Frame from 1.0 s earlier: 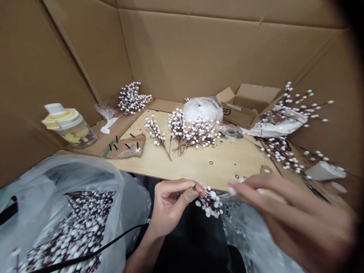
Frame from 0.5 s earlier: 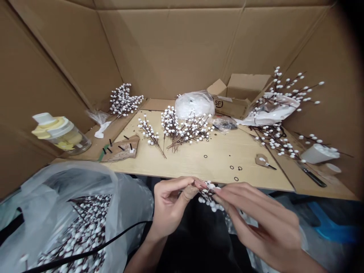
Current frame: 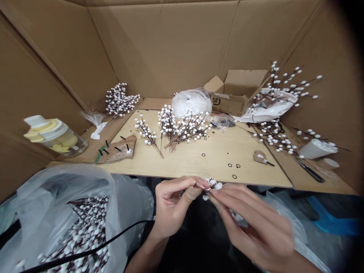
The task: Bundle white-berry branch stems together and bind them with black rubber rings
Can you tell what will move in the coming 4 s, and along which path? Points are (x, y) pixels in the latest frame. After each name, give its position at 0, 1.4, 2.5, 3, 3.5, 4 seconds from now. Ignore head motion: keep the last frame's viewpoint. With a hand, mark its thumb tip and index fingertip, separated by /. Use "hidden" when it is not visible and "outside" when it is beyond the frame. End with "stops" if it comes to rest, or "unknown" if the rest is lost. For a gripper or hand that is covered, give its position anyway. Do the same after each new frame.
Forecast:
bunch of white-berry branches: (210, 190) (191, 206) (185, 199) (210, 195) (212, 188) (210, 186)
white-berry sprig: (147, 133) (147, 133) (223, 157) (221, 198) (220, 199) hidden
left hand: (199, 189)/(207, 188) (168, 191)/(174, 193) (172, 185)/(176, 186) (195, 187)/(204, 186) stops
right hand: (224, 205)/(215, 197) (192, 157)/(189, 157) (236, 170)/(210, 162) (228, 205)/(218, 197) (224, 201)/(214, 194) (212, 201)/(205, 196)

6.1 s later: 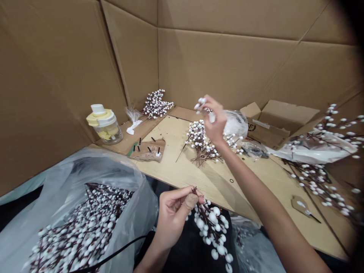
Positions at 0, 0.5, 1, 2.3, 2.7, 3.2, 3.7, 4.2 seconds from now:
bunch of white-berry branches: (212, 226) (235, 236) (248, 237) (236, 224) (236, 224) (232, 220) stops
white-berry sprig: (204, 108) (286, 232) (271, 261) hidden hidden hidden hidden hidden
left hand: (195, 196)/(203, 202) (213, 203)/(221, 206) (232, 212)/(242, 216) (232, 209)/(240, 206) (230, 206)/(238, 205) (225, 199)/(233, 198) stops
right hand: (207, 110)/(199, 106) (282, 210)/(280, 193) (256, 251)/(256, 239) (241, 240)/(236, 225) (235, 237)/(234, 221) (234, 232)/(233, 214) (240, 234)/(236, 212) (241, 235)/(236, 210)

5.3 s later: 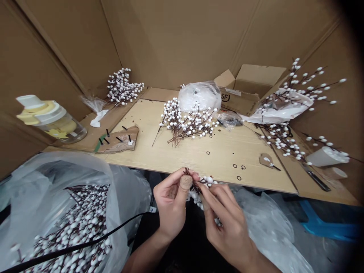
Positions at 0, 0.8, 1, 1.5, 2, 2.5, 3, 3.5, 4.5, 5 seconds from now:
bunch of white-berry branches: (198, 193) (198, 193) (199, 193) (201, 197) (216, 215) (222, 224) (215, 213) (203, 213) (176, 204) (166, 198)
white-berry sprig: (163, 121) (163, 121) (163, 121) (163, 121) (163, 121) (163, 121) (163, 121) (163, 121) (163, 121) (158, 68)
left hand: (189, 178)/(193, 173) (190, 179)/(194, 173) (190, 179)/(194, 173) (190, 172)/(195, 172) (208, 183)/(206, 180) (212, 185)/(222, 187) (206, 176)/(212, 182) (200, 179)/(206, 179) (176, 178)/(181, 182) (157, 171)/(163, 175)
right hand: (207, 202)/(196, 184) (210, 203)/(197, 184) (210, 203)/(197, 184) (207, 199)/(204, 185) (199, 178)/(192, 175) (204, 177)/(202, 177) (210, 159)/(194, 167) (194, 171)/(184, 169) (160, 135)/(153, 133) (160, 66)/(151, 74)

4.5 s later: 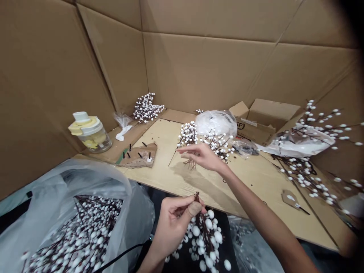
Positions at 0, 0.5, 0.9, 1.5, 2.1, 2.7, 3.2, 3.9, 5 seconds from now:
bunch of white-berry branches: (202, 235) (193, 226) (213, 229) (243, 240) (239, 236) (235, 238) (232, 233) (234, 229) (228, 230)
white-berry sprig: (181, 141) (189, 99) (207, 137) (273, 272) outside hidden hidden hidden hidden
left hand: (202, 204)/(206, 210) (184, 194)/(189, 199) (201, 199)/(207, 201) (232, 211)/(240, 210) (227, 207)/(233, 206) (233, 214)/(240, 208) (233, 211)/(238, 207) (234, 211)/(240, 212) (227, 206)/(231, 208)
right hand: (183, 156)/(175, 153) (196, 101)/(185, 105) unknown

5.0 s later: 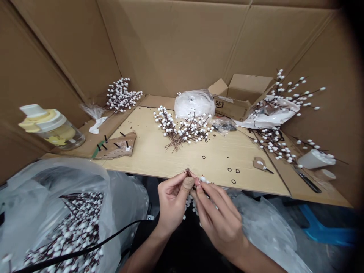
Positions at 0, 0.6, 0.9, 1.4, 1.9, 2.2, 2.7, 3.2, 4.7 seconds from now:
bunch of white-berry branches: (193, 199) (179, 204) (167, 201) (172, 206) (186, 216) (189, 208) (189, 204) (188, 206) (199, 209)
white-berry sprig: hidden hidden (184, 129) (210, 105) (208, 218) hidden hidden hidden hidden
left hand: (193, 179)/(197, 180) (165, 178)/(171, 184) (157, 176)/(161, 182) (164, 175)/(168, 179) (179, 192)/(186, 196) (184, 192)/(191, 195) (187, 189)/(193, 184) (188, 181)/(192, 182) (183, 177)/(187, 174)
right hand: (197, 199)/(195, 190) (182, 133)/(175, 134) (172, 132)/(173, 135) (208, 84)/(197, 50) (194, 207)/(189, 208) (192, 207)/(190, 207) (198, 201)/(190, 193) (194, 199)/(190, 190) unknown

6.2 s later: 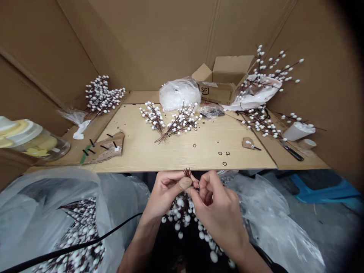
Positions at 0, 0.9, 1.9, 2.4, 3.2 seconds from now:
bunch of white-berry branches: (189, 215) (203, 213) (199, 197) (191, 203) (166, 197)
left hand: (192, 179)/(199, 180) (195, 177)/(200, 170) (187, 170)/(192, 165) (183, 169)/(188, 168) (152, 166)/(159, 169)
right hand: (193, 185)/(201, 190) (190, 168)/(189, 170) (188, 158)/(180, 164) (178, 163)/(177, 168) (156, 109)/(151, 110)

